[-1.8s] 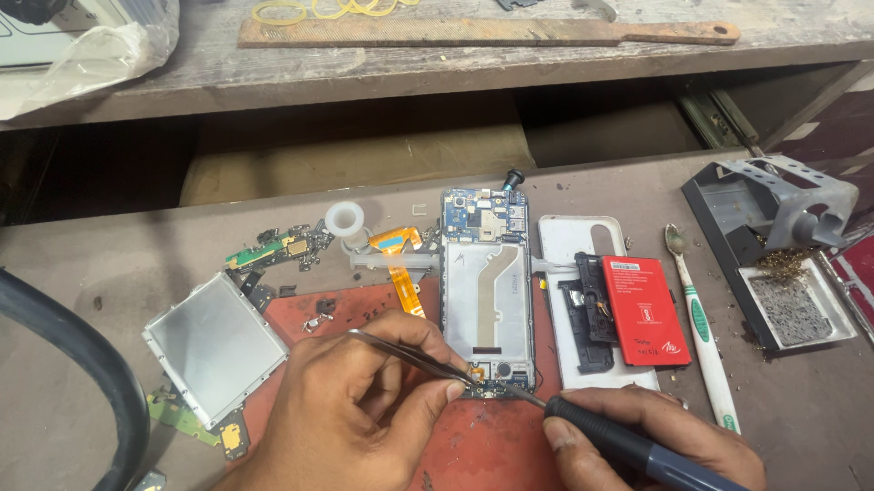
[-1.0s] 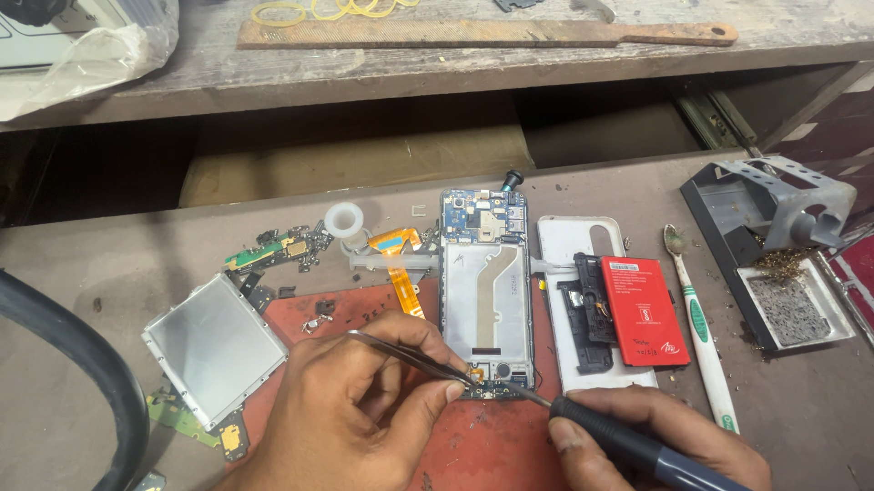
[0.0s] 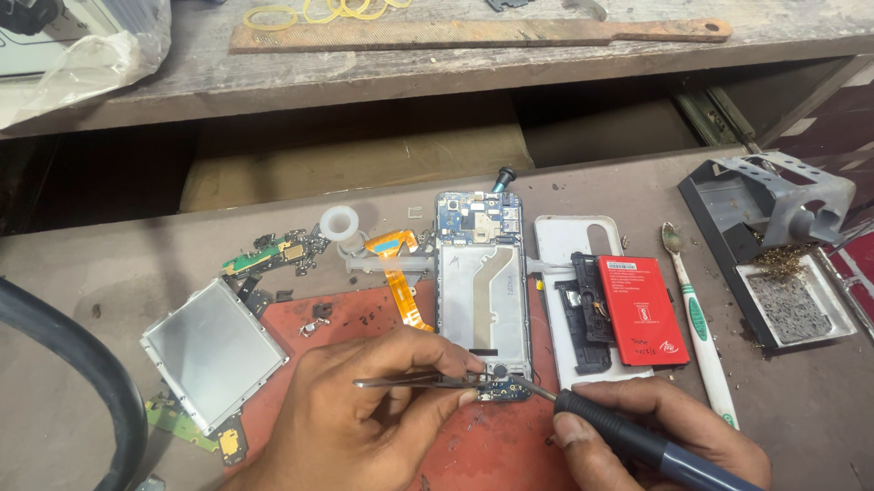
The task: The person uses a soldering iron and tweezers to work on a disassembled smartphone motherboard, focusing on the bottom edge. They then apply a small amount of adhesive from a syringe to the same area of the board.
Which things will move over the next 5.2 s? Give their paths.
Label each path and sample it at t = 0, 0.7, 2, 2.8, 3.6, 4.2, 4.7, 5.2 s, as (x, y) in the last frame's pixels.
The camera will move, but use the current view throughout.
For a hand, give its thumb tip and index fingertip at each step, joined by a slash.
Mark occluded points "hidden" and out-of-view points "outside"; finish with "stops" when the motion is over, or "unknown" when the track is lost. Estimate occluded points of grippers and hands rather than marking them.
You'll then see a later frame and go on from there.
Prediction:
blue and black soldering iron: (655, 450) (655, 450) (641, 462) (639, 460) (639, 460) (640, 460) (651, 458) (653, 459)
right hand: (571, 417)/(589, 401) (571, 419)/(588, 400) (553, 435)/(579, 408) (554, 432)/(576, 406) (556, 432)/(578, 409) (558, 433)/(581, 410) (567, 429)/(590, 406) (567, 425)/(590, 405)

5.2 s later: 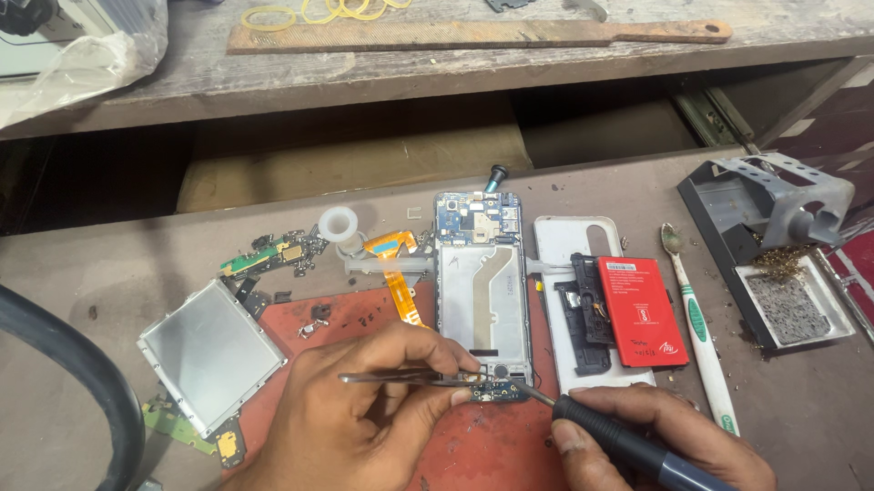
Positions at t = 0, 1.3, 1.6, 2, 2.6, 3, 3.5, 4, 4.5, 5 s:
black and silver tweezers: (411, 376) (406, 337) (410, 336) (422, 328) (423, 324) stops
left hand: (453, 395)/(448, 362) (449, 369)/(452, 339) (459, 364)/(452, 340) (454, 356)/(433, 359) (460, 352)/(434, 369) (459, 348)/(426, 363) (457, 346)/(427, 361) (459, 350)/(428, 358) (459, 348)/(425, 357) (461, 348)/(429, 366)

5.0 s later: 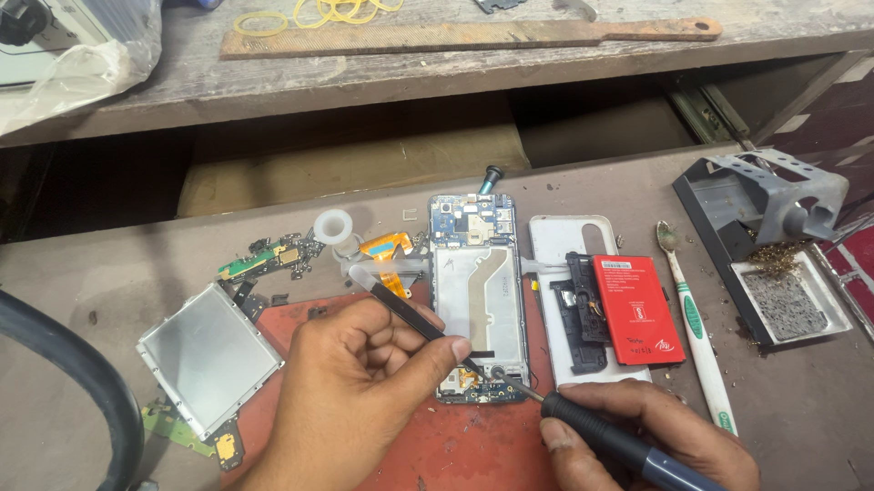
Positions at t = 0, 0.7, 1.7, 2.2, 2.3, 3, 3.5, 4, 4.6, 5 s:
blue and black soldering iron: (640, 461) (584, 456) (569, 457) (569, 456) (569, 456) (571, 457) (570, 455) (571, 454) (573, 455) (596, 459)
left hand: (455, 349)/(423, 367) (456, 350)/(425, 371) (460, 346)/(435, 351) (458, 351)/(426, 369) stops
right hand: (558, 429)/(578, 403) (517, 405)/(529, 367) (515, 402)/(525, 365) (516, 406)/(524, 364) (518, 404)/(527, 365) (518, 401)/(528, 364) (517, 403)/(528, 363) (517, 405)/(528, 362) (516, 405)/(529, 361) (541, 396)/(559, 357)

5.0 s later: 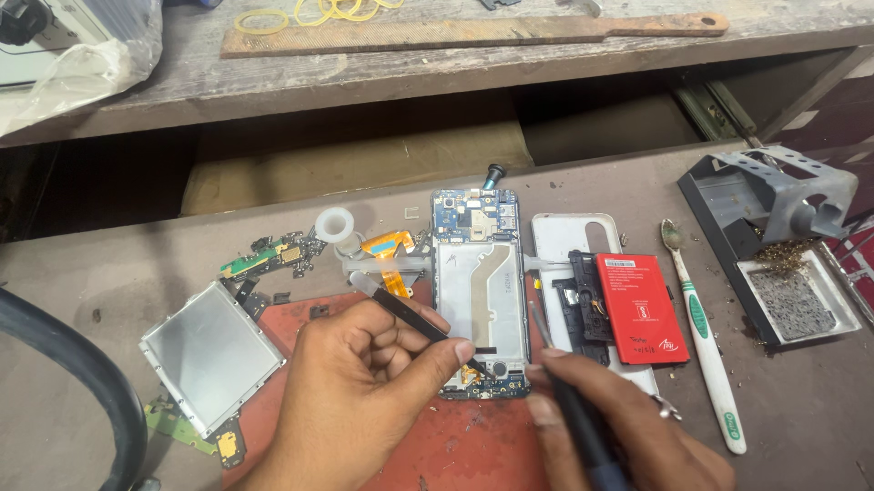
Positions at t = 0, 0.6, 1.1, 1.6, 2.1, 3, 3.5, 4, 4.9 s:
blue and black soldering iron: (598, 458) (584, 474) (571, 474) (567, 472) (566, 473) stops
left hand: (459, 352)/(432, 366) (454, 356)/(442, 355) stops
right hand: (543, 394)/(560, 356) (550, 478)/(569, 430) (532, 468)/(558, 424) (535, 465)/(551, 420) (523, 449)/(553, 419) stops

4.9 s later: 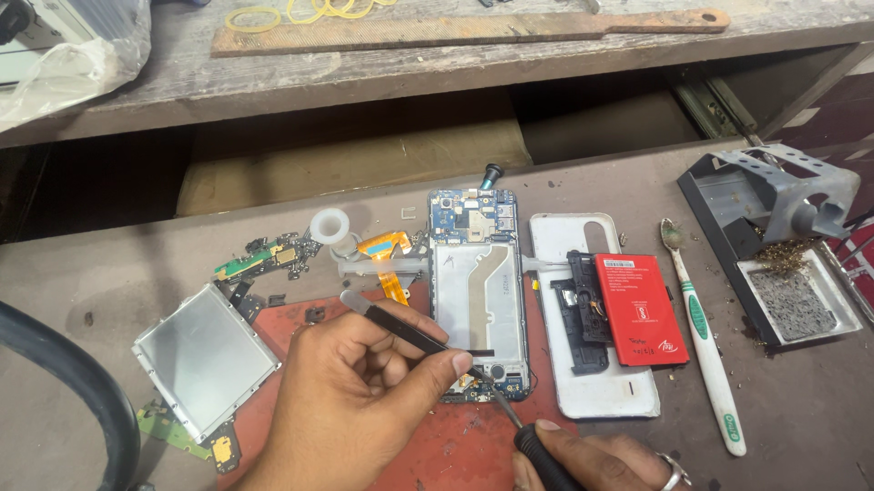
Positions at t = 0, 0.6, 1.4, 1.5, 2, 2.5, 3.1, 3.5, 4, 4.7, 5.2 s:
black and silver tweezers: (414, 337) (414, 337) (414, 337) (414, 337) (409, 331) (385, 321) (399, 330) (401, 331) (402, 331) (404, 336) (690, 266)
blue and black soldering iron: (557, 476) (559, 476) (594, 476) (600, 474) (599, 475) (597, 475) (596, 475) (594, 474) (580, 475) (607, 475) outside
left hand: (456, 365)/(443, 361) (457, 363)/(444, 360) (455, 363)/(443, 360) (454, 363)/(442, 360) (447, 357)/(436, 347) (424, 340)/(411, 339) (440, 355)/(425, 352) (439, 358)/(426, 351) (439, 357)/(423, 348) (442, 365)/(428, 349) (709, 332)/(675, 302)
right hand: (522, 451)/(550, 426) (521, 447)/(551, 424) (549, 442)/(584, 436) (553, 443)/(586, 434) (551, 441)/(584, 430) (557, 443)/(586, 434) (549, 436)/(582, 426) (546, 443)/(579, 429) (538, 447)/(567, 433) (557, 449)/(586, 434) outside

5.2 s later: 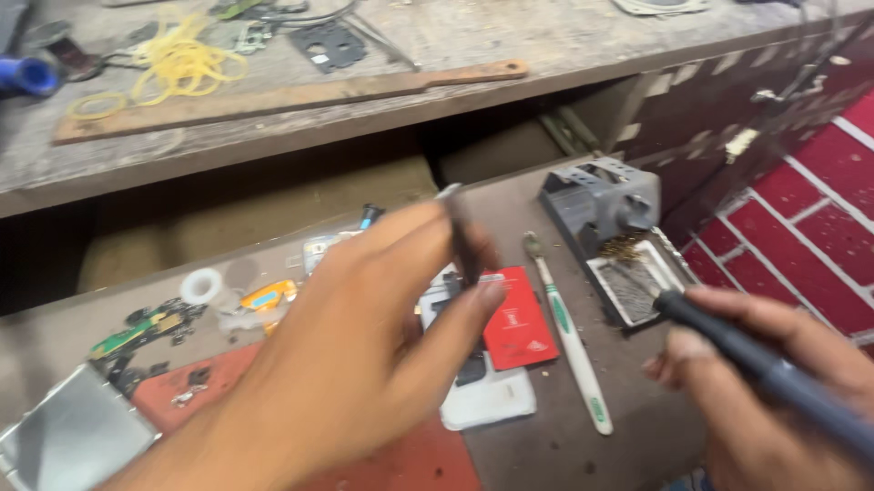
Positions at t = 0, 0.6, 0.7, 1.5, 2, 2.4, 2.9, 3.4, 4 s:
black and silver tweezers: (464, 245) (709, 56) (710, 79) (689, 141) (672, 131) (635, 116) (627, 120) (637, 125) (640, 123)
blue and black soldering iron: (772, 371) (823, 230) (828, 231) (816, 240) (794, 245) (796, 261) (810, 235) (801, 239) (793, 245)
left hand: (483, 300)/(461, 279) (672, 115)/(644, 104) (662, 128)/(651, 111) (602, 175)/(618, 164) (599, 155)/(626, 151) (623, 142)/(641, 118) (624, 146)/(635, 122) (626, 147)/(642, 130) (616, 139)/(638, 136)
right hand: (676, 331)/(688, 295) (700, 211)/(702, 186) (705, 211)/(707, 182) (696, 209)/(698, 186) (692, 213)/(700, 187) (684, 227)/(690, 200) (695, 211)/(692, 188) (685, 212)/(686, 197) (688, 212)/(692, 194)

